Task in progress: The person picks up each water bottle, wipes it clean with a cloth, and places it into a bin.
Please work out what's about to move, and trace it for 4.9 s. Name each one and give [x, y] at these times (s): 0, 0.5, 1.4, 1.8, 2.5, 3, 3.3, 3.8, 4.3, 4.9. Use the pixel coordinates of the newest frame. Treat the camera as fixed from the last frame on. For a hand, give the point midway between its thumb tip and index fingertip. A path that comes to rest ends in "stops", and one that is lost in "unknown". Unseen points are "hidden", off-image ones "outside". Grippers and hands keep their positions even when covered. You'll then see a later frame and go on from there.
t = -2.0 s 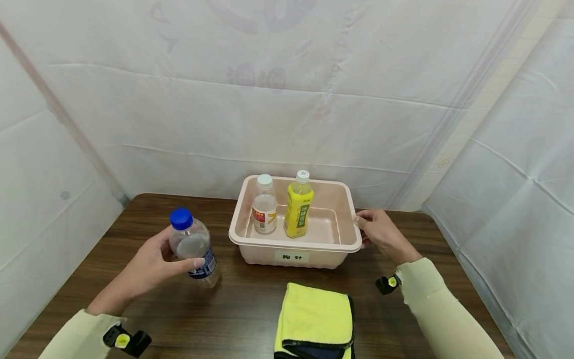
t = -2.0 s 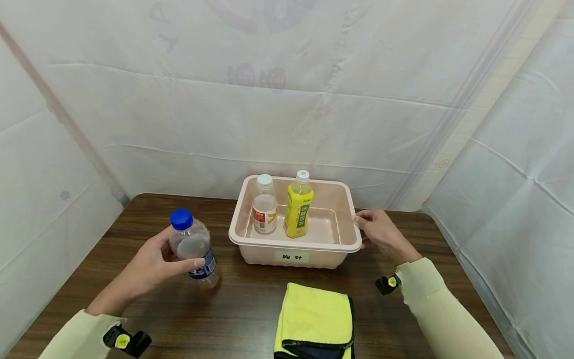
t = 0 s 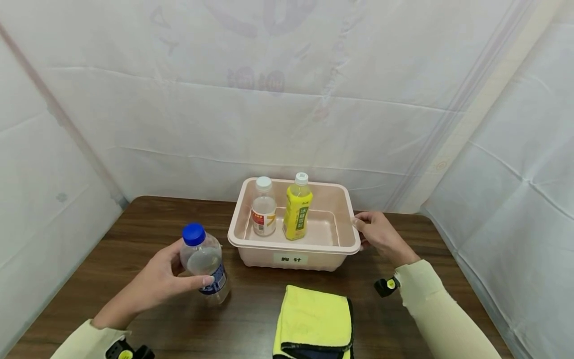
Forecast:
clear water bottle with blue cap: [206, 267] [210, 269] [217, 273] [221, 276] [227, 279] [232, 280] [236, 281] [243, 282] [248, 283] [256, 285]
left hand: [203, 259] [208, 263] [217, 267] [220, 268] [226, 272] [231, 274] [235, 276] [243, 276] [247, 278] [256, 280]

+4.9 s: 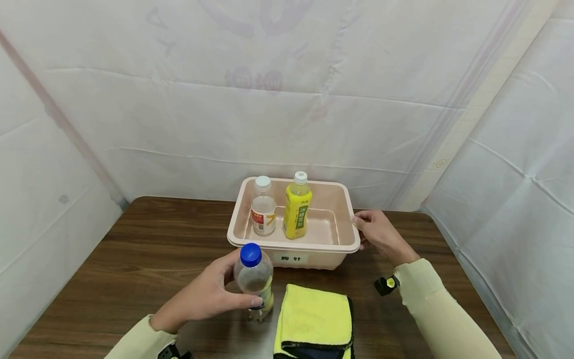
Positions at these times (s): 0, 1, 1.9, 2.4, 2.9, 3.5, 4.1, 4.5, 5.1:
right hand: [344, 220] [344, 220] [345, 220] [346, 214] [346, 219] [341, 231] [334, 242] [329, 251] [316, 271]

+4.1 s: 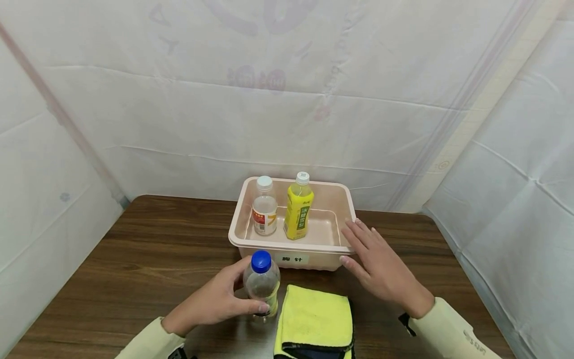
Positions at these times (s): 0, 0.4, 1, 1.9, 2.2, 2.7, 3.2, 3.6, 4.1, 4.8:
right hand: [336, 243] [330, 252] [317, 272] [298, 300] [292, 305] [287, 316] [289, 318] [292, 322] [294, 315] [300, 299]

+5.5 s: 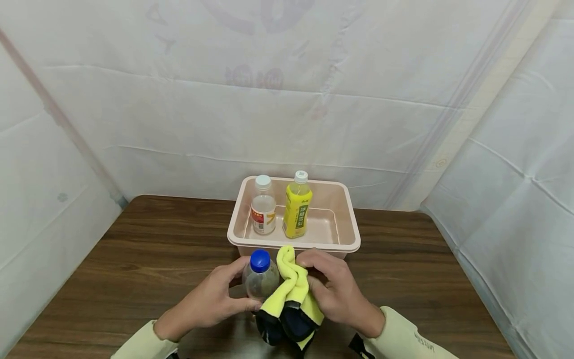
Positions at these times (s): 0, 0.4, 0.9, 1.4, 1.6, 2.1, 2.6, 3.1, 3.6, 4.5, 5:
yellow cloth with black trim: [291, 299] [279, 291] [270, 296] [277, 297] [281, 302] [282, 298] [286, 321] [288, 321] [297, 316] [296, 304] [293, 289]
left hand: [259, 284] [258, 278] [259, 279] [258, 279] [260, 281] [260, 280] [262, 282] [262, 278] [264, 274] [260, 265] [260, 265]
right hand: [292, 274] [279, 265] [270, 273] [273, 276] [275, 281] [273, 280] [275, 304] [281, 309] [289, 302] [287, 287] [286, 273]

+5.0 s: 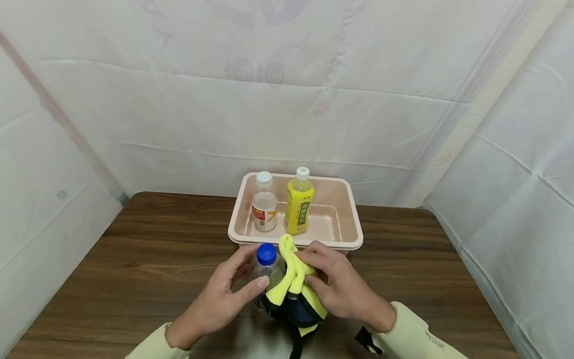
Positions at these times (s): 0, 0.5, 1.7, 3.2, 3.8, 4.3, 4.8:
yellow cloth with black trim: [295, 288] [296, 280] [290, 294] [296, 320] [304, 306] [306, 296] [289, 283]
right hand: [287, 271] [285, 261] [286, 279] [292, 312] [300, 291] [296, 271] [281, 264]

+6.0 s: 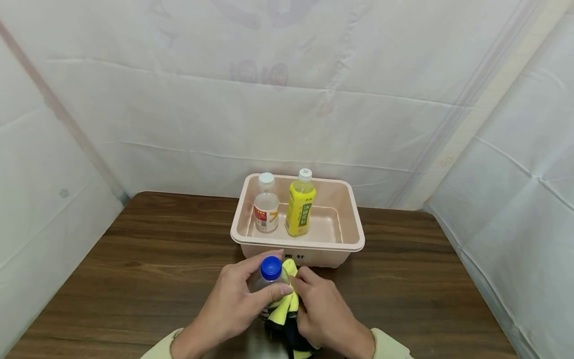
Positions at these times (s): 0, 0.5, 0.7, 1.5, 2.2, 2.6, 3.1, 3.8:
yellow cloth with black trim: [289, 308] [288, 326] [292, 322] [300, 290] [294, 298] [291, 324] [314, 308] [317, 320]
left hand: [282, 270] [276, 275] [275, 273] [269, 270] stops
right hand: [284, 295] [285, 318] [285, 307] [291, 266] [283, 278] [284, 307] [301, 309] [292, 333]

